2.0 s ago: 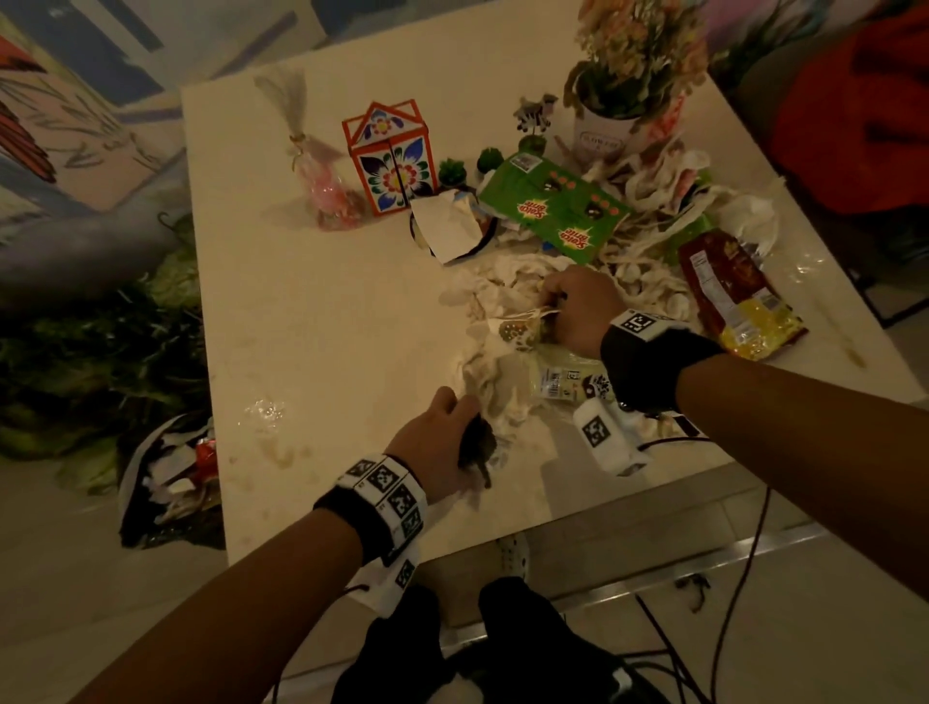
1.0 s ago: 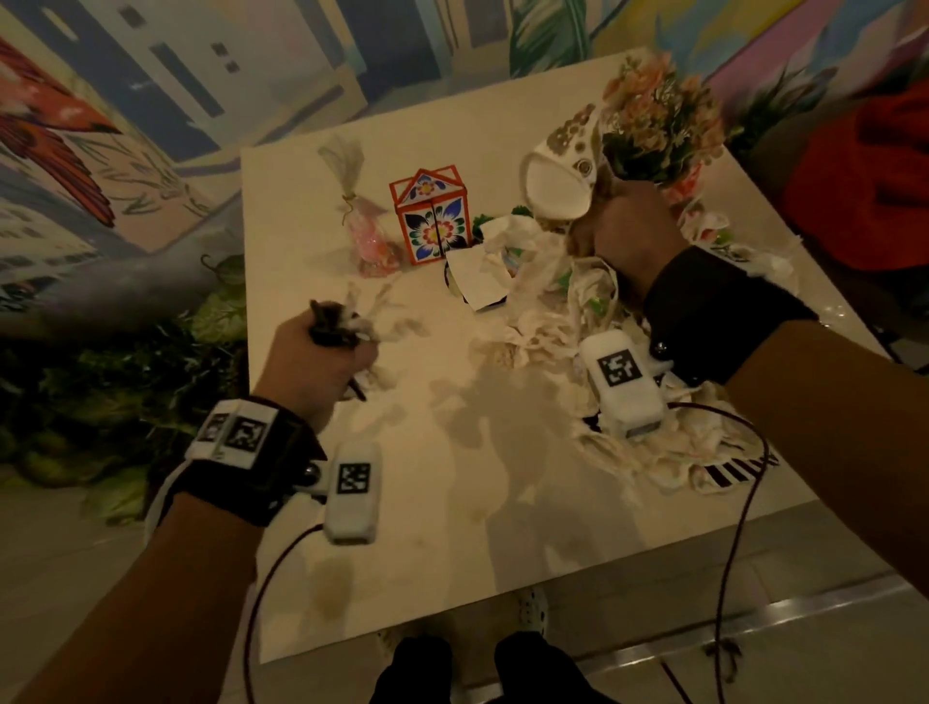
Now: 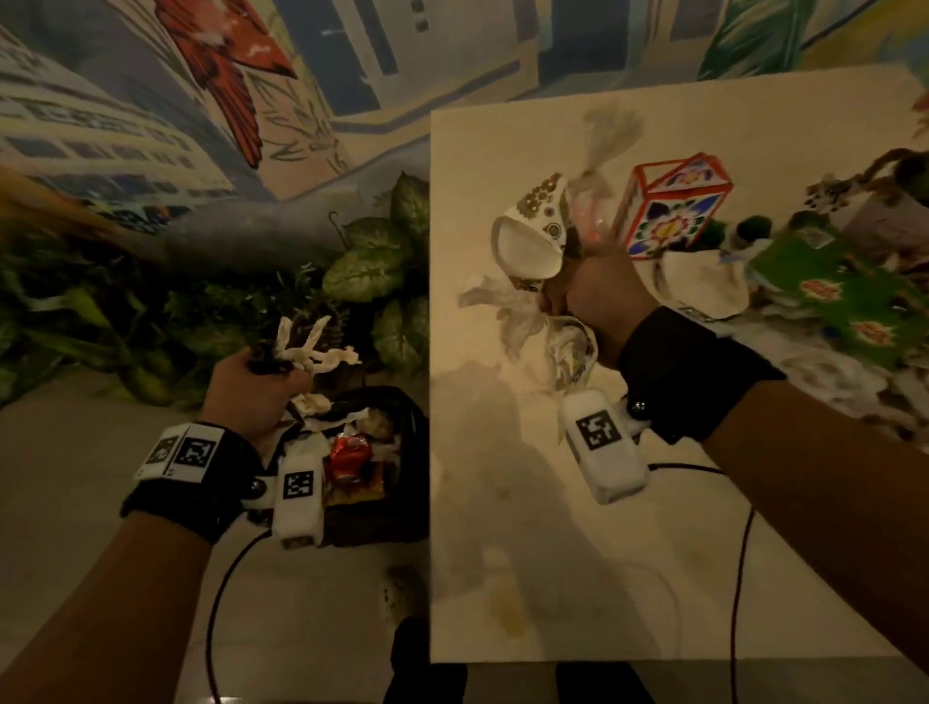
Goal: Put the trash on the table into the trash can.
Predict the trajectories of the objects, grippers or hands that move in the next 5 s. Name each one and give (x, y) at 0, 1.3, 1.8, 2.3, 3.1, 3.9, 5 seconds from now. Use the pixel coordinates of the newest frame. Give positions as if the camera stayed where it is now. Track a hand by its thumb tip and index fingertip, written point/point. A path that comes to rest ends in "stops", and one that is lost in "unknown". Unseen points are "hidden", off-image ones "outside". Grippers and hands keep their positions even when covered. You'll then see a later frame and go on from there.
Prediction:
dark scrap with white paper strips: (295, 354) (320, 441) (319, 440) hidden hidden hidden hidden
patterned paper cup with crumpled wrappers: (533, 232) (365, 438) (349, 438) (317, 427) hidden hidden hidden
left hand: (311, 376)/(302, 371) (338, 467)/(315, 445) (345, 470)/(331, 456) (293, 451)/(288, 427) (469, 328)/(463, 317) (571, 386)/(568, 391) (636, 326)/(654, 322)
right hand: (543, 287)/(547, 284) (352, 429)/(393, 432) (337, 442)/(366, 425) (335, 431)/(343, 428) (671, 397)/(663, 397) (733, 400)/(726, 398) (805, 413)/(794, 354)

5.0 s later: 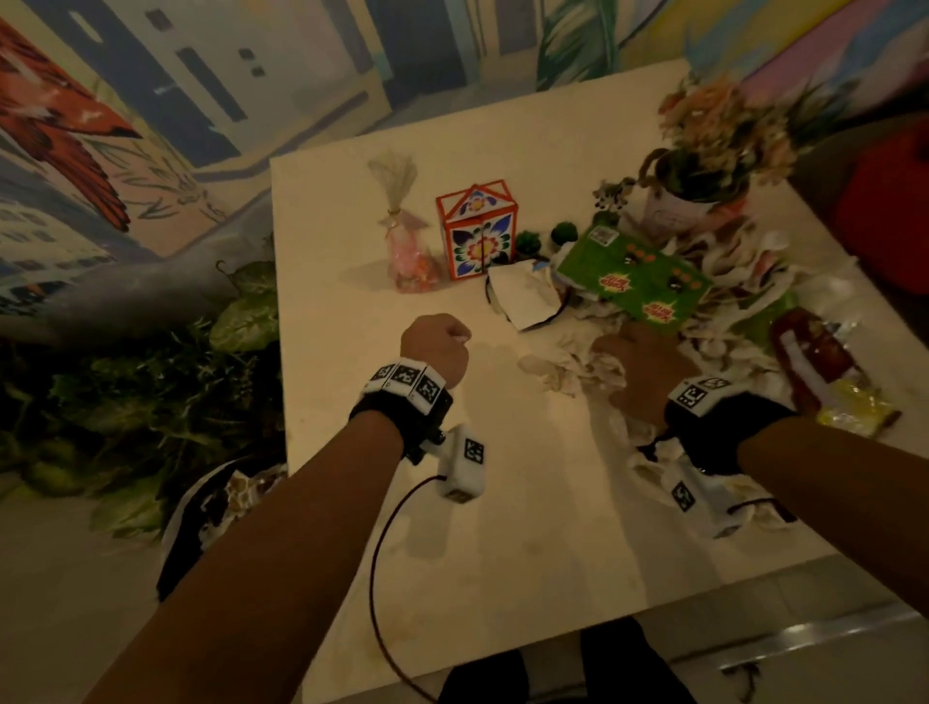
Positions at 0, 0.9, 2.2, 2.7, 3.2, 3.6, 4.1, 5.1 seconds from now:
green Scotch-Brite package with white paper: (633, 277) (633, 277) (671, 277) (537, 247) (426, 169) (326, 206) (171, 307) (95, 482)
wad of white paper strips: (588, 356) (690, 284) (805, 225) (823, 94) (718, 178) (606, 218) (468, 257) (150, 462)
left hand: (452, 349)/(470, 341) (566, 284)/(504, 294) (650, 291)/(648, 263) (573, 271)/(544, 259) (457, 218)/(466, 166) (357, 258)/(344, 215) (220, 354)/(193, 312) (101, 516)/(89, 504)
right hand: (609, 397)/(598, 344) (677, 309)/(686, 295) (755, 273)/(768, 259) (762, 145)/(735, 125) (686, 206)/(679, 199) (596, 227)/(603, 217) (468, 270)/(455, 251) (177, 460)/(174, 464)

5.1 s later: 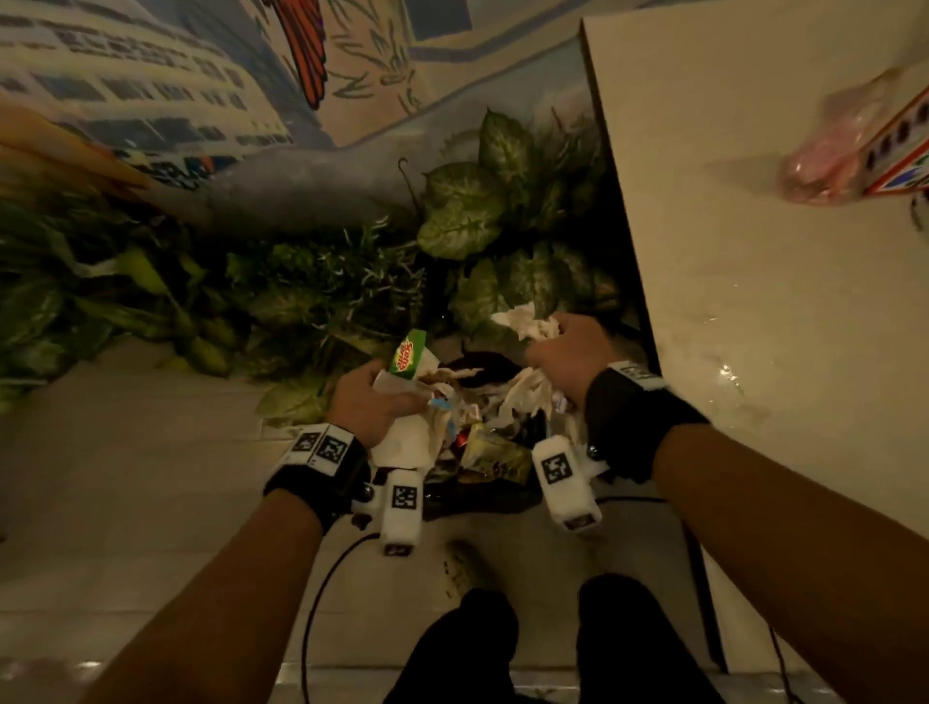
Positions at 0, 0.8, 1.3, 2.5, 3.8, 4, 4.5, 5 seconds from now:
green Scotch-Brite package with white paper: (411, 361) (442, 409) (445, 409) hidden hidden hidden hidden hidden
wad of white paper strips: (525, 348) (478, 392) (475, 394) (556, 408) hidden hidden hidden hidden
left hand: (428, 400)/(410, 384) (438, 424)/(420, 416) (449, 423)/(419, 408) (543, 339)/(544, 336) outside outside outside outside
right hand: (531, 353)/(529, 357) (484, 405)/(488, 387) (457, 423)/(483, 383) (696, 445)/(678, 435) outside outside outside outside

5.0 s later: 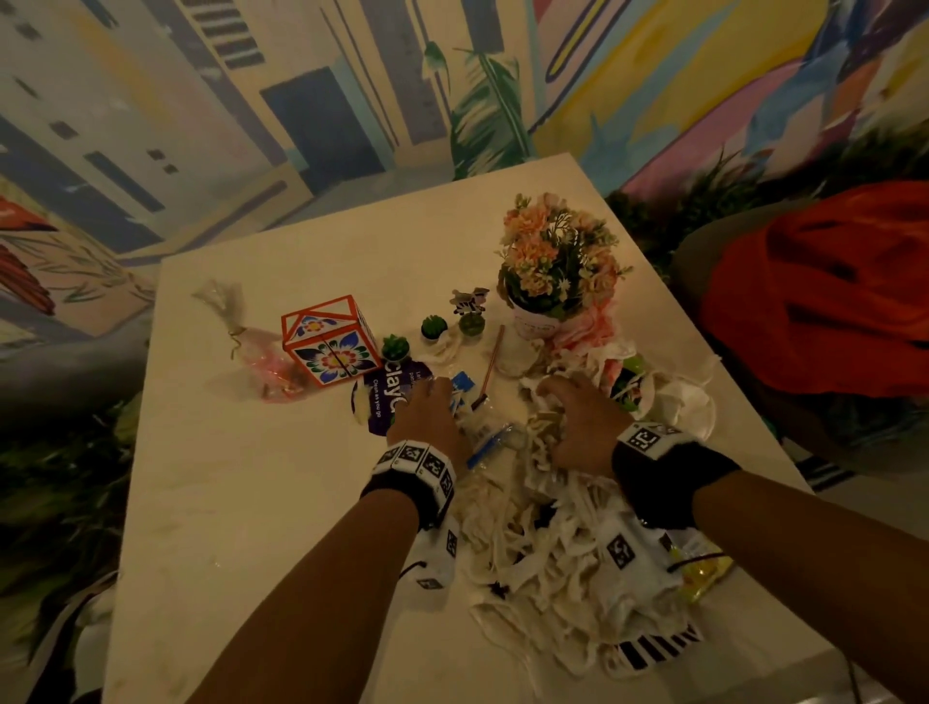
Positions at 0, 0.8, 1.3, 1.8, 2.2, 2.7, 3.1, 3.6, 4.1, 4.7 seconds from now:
small blue and white carton with paper strips: (459, 390) (353, 414) (268, 447) (200, 479) (4, 547) outside (3, 633) hidden hidden (13, 658)
bunch of beige paper strips and clear plastic: (543, 406) (530, 337) (495, 342) (399, 344) (206, 383) (38, 536) (134, 575) (211, 587) (214, 580) (232, 582)
left hand: (467, 437)/(447, 386) (363, 437)/(365, 406) (272, 474)/(285, 445) (208, 510)/(219, 470) (14, 574)/(18, 540) outside outside (121, 635)/(98, 616) (138, 643)/(120, 610) (13, 672)/(7, 617)
right hand: (543, 455)/(538, 394) (524, 356)/(526, 335) (459, 382)/(465, 329) (358, 388)/(327, 364) (117, 442)/(80, 422) outside (24, 619)/(38, 595) (139, 607)/(171, 573) (132, 615)/(186, 571) (50, 659)/(81, 635)

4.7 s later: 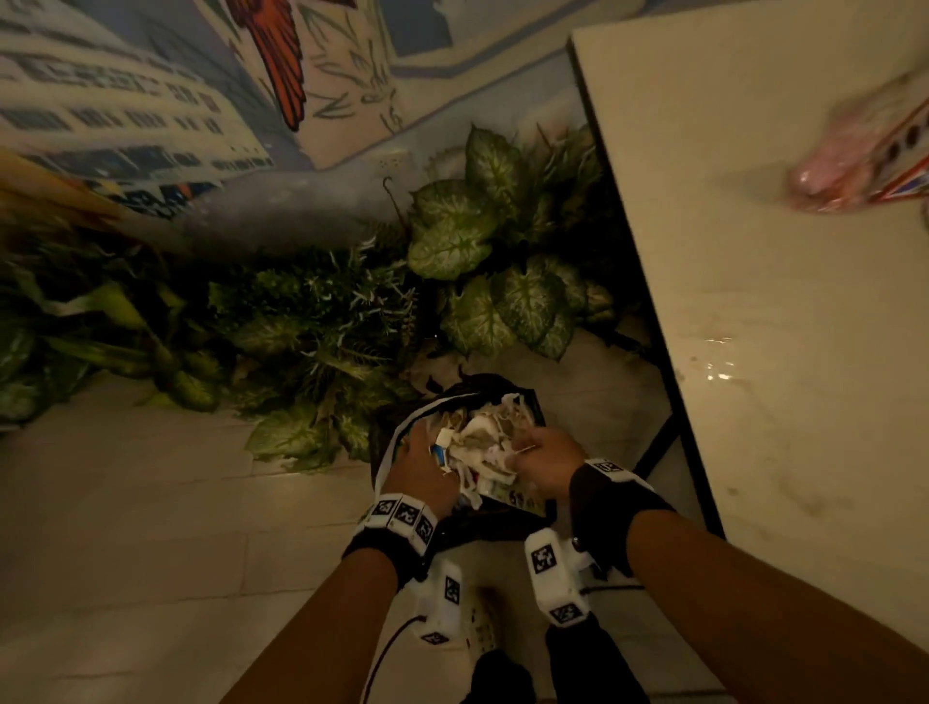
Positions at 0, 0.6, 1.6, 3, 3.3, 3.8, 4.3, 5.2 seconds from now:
left hand: (451, 467)/(421, 415) (625, 410)/(618, 400) outside outside outside outside outside outside
right hand: (504, 460)/(507, 446) (890, 517)/(869, 494) outside outside outside outside outside outside

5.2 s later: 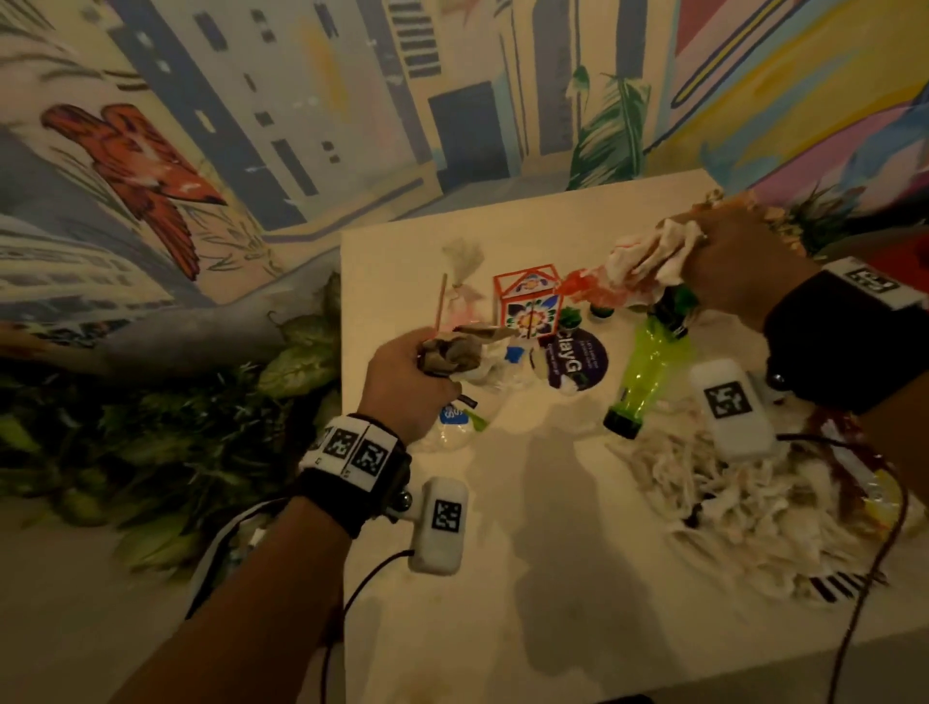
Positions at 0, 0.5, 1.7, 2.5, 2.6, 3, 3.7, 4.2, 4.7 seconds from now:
clear blue-labelled wrapper with straw and scraps: (463, 366) (278, 436) (232, 559) (268, 545) (266, 545) (251, 563) (230, 567) (230, 567) hidden
green plastic bottle with red and white wrappers: (655, 348) (445, 401) (254, 581) (290, 576) (284, 574) (277, 578) (277, 578) (277, 578) hidden
left hand: (455, 389)/(464, 359) (297, 444)/(285, 413) (214, 570)/(226, 556) (276, 570)/(274, 537) (265, 574)/(265, 542) (235, 584)/(232, 537) (182, 554)/(189, 536) (178, 486)/(185, 481) (407, 446)/(413, 442)
right hand: (644, 268)/(620, 262) (435, 351)/(410, 333) (261, 533)/(264, 528) (286, 528)/(296, 534) (278, 536)/(283, 537) (261, 552)/(290, 515) (245, 548)/(263, 533) (256, 518)/(269, 502) (624, 491)/(627, 480)

